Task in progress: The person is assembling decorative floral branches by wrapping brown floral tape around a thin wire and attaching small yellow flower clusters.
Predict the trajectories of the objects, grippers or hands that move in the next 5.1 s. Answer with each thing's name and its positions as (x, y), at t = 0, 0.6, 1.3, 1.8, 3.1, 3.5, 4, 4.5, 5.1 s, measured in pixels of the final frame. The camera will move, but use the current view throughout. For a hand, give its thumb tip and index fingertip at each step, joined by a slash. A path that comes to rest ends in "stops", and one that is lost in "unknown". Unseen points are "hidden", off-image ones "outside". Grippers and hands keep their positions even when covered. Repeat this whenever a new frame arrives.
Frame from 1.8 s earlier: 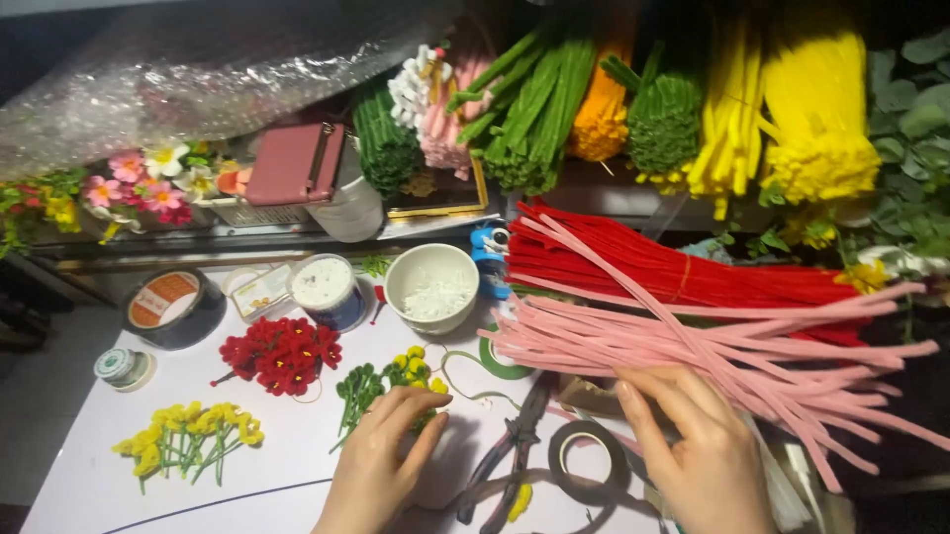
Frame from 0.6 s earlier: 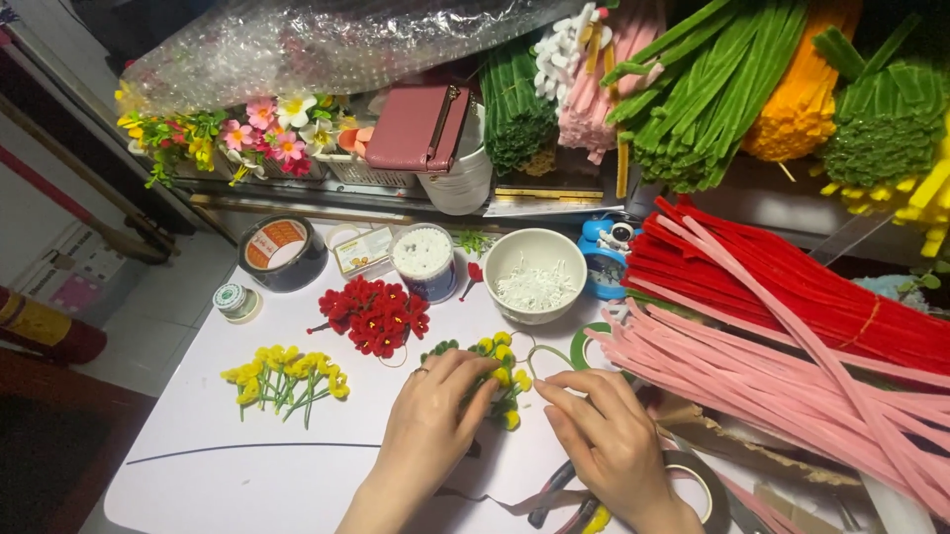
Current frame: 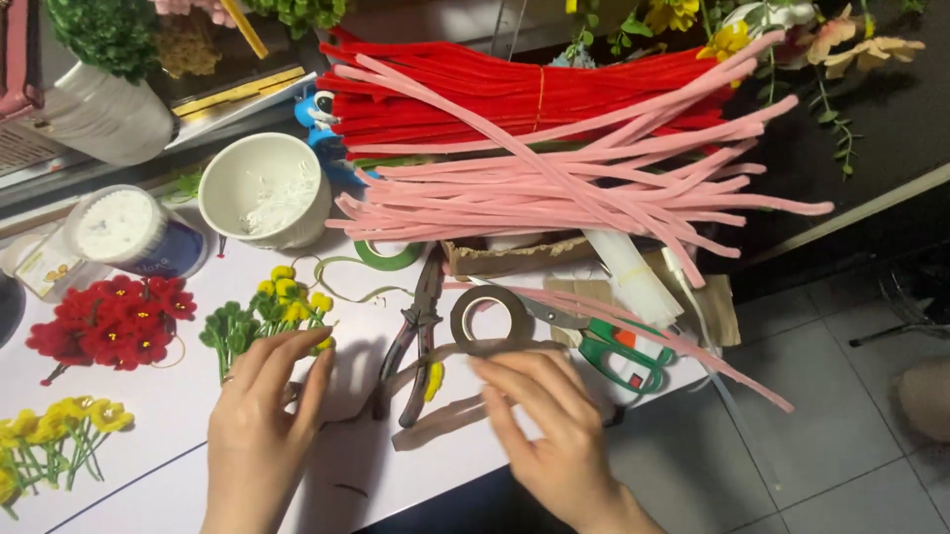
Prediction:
green-handled scissors: (589, 331) (589, 331) (583, 356) (578, 364) (545, 358) stops
brown floral tape roll: (490, 322) (490, 322) (490, 322) (490, 322) hidden (469, 347) (470, 342) stops
loose pair of pink pipe cleaners: (653, 334) (632, 346) (669, 346) (654, 367) (565, 369) stops
left hand: (326, 362)/(326, 334) (541, 300)/(552, 269) (563, 359)/(564, 329) (528, 343)/(559, 333) (528, 339)/(536, 308) (361, 435)/(359, 406) (272, 406)/(271, 375) (288, 333)/(286, 295) (339, 328)/(343, 292)
right hand: (487, 385)/(472, 363) (648, 370)/(650, 359) (668, 394)/(666, 384) (653, 413)/(656, 408) (661, 387)/(668, 371) (485, 379)/(482, 356) (382, 341)/(372, 368) (416, 267)/(401, 245) (536, 225)/(529, 173)

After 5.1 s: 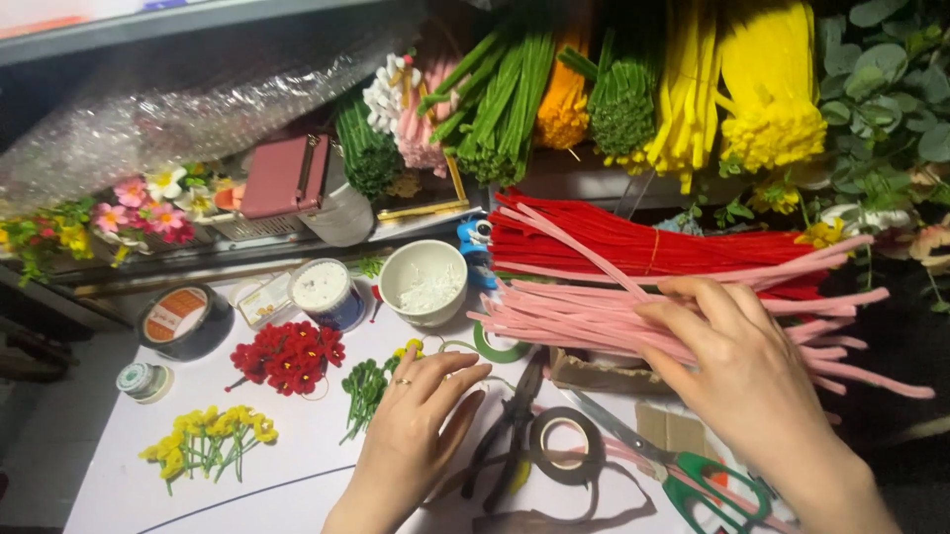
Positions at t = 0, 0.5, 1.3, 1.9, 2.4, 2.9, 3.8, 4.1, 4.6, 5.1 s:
green-handled scissors: (663, 464) (663, 464) (663, 464) (663, 464) (663, 464) (645, 458) outside outside outside outside
long golden pipe cleaner: hidden hidden (471, 435) (490, 505) (450, 533) (476, 499) (426, 454) (447, 492) (442, 489) (426, 480)
left hand: (475, 397)/(486, 370) (424, 180)/(441, 191) outside outside outside/(369, 481) (454, 515)/(461, 492) (407, 480)/(419, 487) (436, 507)/(440, 515) (420, 504)/(427, 512) (422, 486)/(432, 487)
right hand: (646, 352)/(646, 309) (533, 311)/(541, 293) (422, 461)/(406, 454) (538, 484)/(522, 485) (510, 509)/(495, 499) (694, 498)/(692, 468) outside outside outside outside

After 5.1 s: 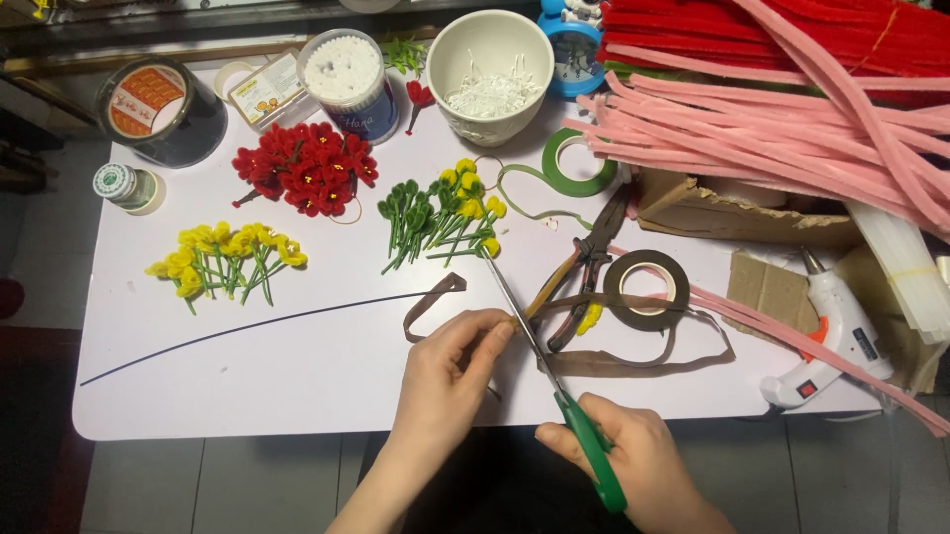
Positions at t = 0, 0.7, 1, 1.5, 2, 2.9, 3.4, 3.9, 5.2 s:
green-handled scissors: (558, 390) (573, 409) (605, 389) (560, 412) (551, 403) (563, 390) (709, 291) (716, 286) (716, 286)
long golden pipe cleaner: (509, 323) (493, 313) (500, 326) (525, 346) (499, 335) (505, 336) (492, 327) (594, 356) (751, 263)
short golden pipe cleaner piece: hidden hidden hidden hidden (527, 309) (527, 309) (527, 309) (527, 309) (450, 373)
left hand: (507, 330)/(514, 331) (480, 338)/(481, 339) (473, 345)/(482, 358) (505, 358)/(510, 365) (500, 345)/(506, 348) (500, 345)/(509, 351) (489, 340)/(507, 315) (614, 374)/(611, 374) (466, 388)/(467, 384)
right hand: (543, 430)/(610, 444) (565, 458)/(631, 465) (596, 449)/(590, 424) (547, 469)/(599, 466) (539, 450)/(601, 452) (550, 447)/(621, 440) (739, 336)/(751, 304) (597, 417)/(594, 391) (486, 363)/(473, 349)

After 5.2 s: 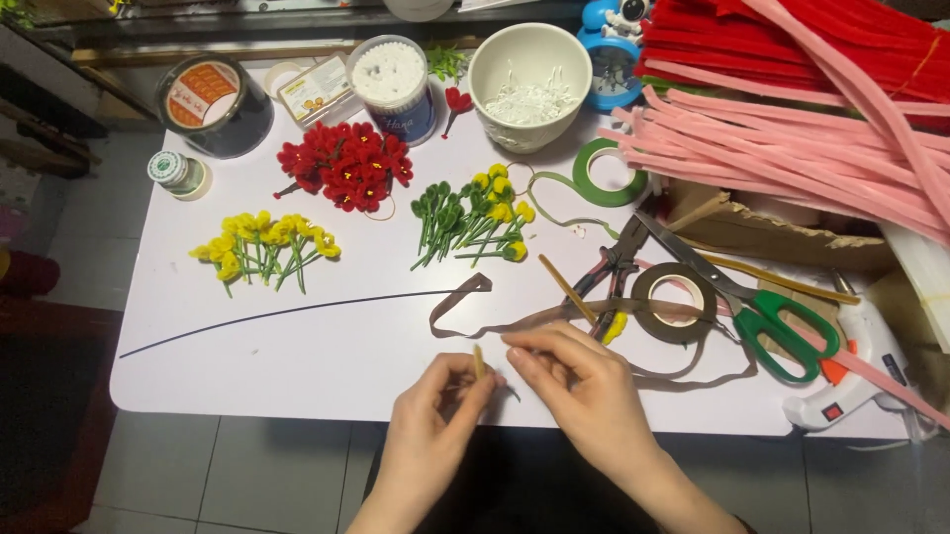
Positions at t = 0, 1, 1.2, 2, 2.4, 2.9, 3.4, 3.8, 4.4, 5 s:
brown floral tape roll: (672, 303) (672, 303) (672, 303) (672, 303) (680, 301) (675, 299) (668, 300) (668, 303) (680, 304) (700, 309)
long thin dark wire: (297, 309) (297, 309) (297, 309) (297, 309) (297, 309) (297, 309) (273, 314) (280, 318) (353, 344) (566, 393)
short golden pipe cleaner piece: (479, 363) (490, 355) (499, 357) (521, 353) (538, 345) (489, 361) (421, 290) (421, 295) (456, 330) (533, 408)
left hand: (491, 382)/(492, 379) (495, 361)/(500, 324) (499, 364)/(509, 328) (522, 362)/(522, 331) (539, 350)/(537, 301) (505, 372)/(513, 337) (425, 300)/(427, 290) (426, 303)/(424, 295) (456, 337)/(467, 335) (556, 403)/(548, 402)
right hand: (513, 357)/(501, 344) (610, 372)/(608, 354) (665, 384)/(669, 361) (658, 400)/(660, 373) (639, 391)/(637, 372) (541, 373)/(538, 356) (585, 343)/(557, 320) (507, 357)/(498, 335) (538, 342)/(535, 333) (612, 381)/(596, 361)

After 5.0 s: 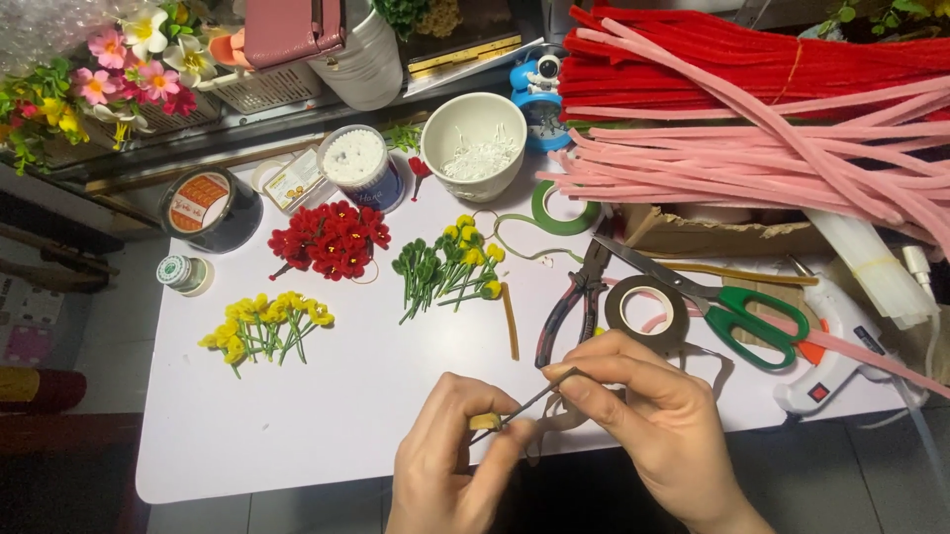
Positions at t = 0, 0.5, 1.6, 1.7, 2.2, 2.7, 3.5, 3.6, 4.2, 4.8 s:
brown floral tape roll: (646, 313) (650, 312) (653, 303) (654, 302) (656, 301) (653, 302) (664, 301) (659, 303) (642, 304) (639, 304)
long thin dark wire: (522, 408) (555, 413) (586, 384) (589, 384) hidden hidden (365, 332) stops
short golden pipe cleaner piece: (484, 423) (510, 467) (537, 421) (536, 420) (542, 386) (530, 387) (518, 312) (515, 305) (535, 337) (555, 346)
left hand: (521, 419)/(515, 420) (530, 428)/(537, 440) (594, 400)/(579, 405) (591, 396)/(583, 416) (572, 358)/(584, 361) (589, 352)/(587, 348) (549, 333)/(522, 267) (554, 334)/(519, 264) (529, 339)/(535, 272) (545, 366)/(552, 361)
right hand: (567, 391)/(551, 376) (590, 400)/(576, 385) (616, 365)/(616, 357) (617, 368)/(613, 365) (597, 359)/(596, 357) (593, 371)/(594, 352) (619, 390)/(586, 366) (623, 382)/(591, 361) (553, 364)/(555, 324) (565, 368)/(575, 343)

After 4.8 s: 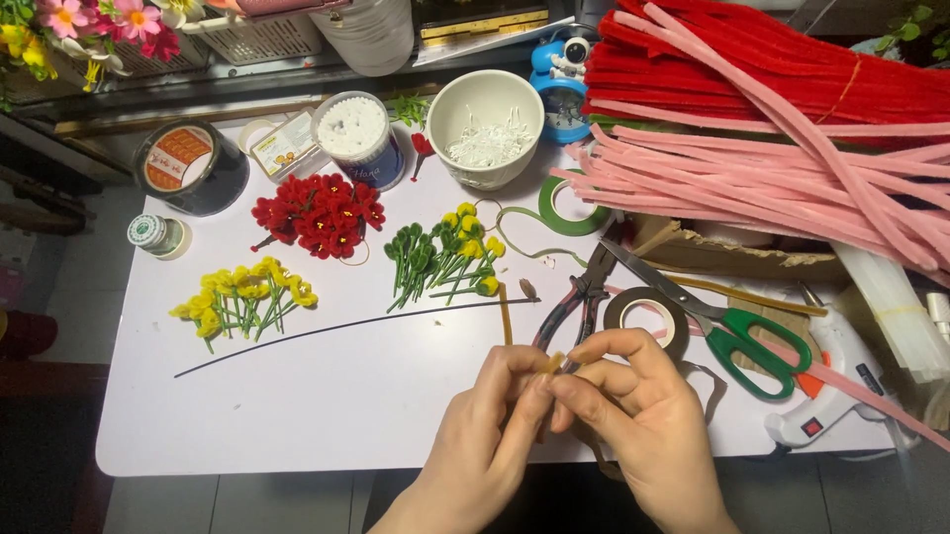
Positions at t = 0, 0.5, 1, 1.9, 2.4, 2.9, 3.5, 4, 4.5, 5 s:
brown floral tape roll: (646, 325) (637, 326) (645, 324) (654, 322) (668, 326) (675, 329) (679, 334) (687, 335) (689, 336) (702, 344)
short golden pipe cleaner piece: (554, 365) (552, 460) (557, 438) (619, 394) (633, 403) (650, 434) (653, 457) (677, 442) (662, 426) (611, 517)
left hand: (542, 386)/(549, 379) (557, 430)/(569, 427) (575, 412)/(578, 403) (603, 418)/(594, 386) (607, 407)/(609, 410) (647, 456)/(628, 454) (633, 445)/(648, 475) (658, 454)/(655, 455) (643, 439)/(640, 443) (648, 479)/(639, 513)
right hand: (561, 388)/(574, 361) (573, 426)/(588, 408) (587, 413)/(601, 395) (621, 409)/(617, 399) (632, 418)/(635, 399) (658, 444)/(653, 438) (677, 455)/(669, 451) (675, 458)/(677, 449) (714, 424)/(714, 339) (691, 493)/(667, 473)

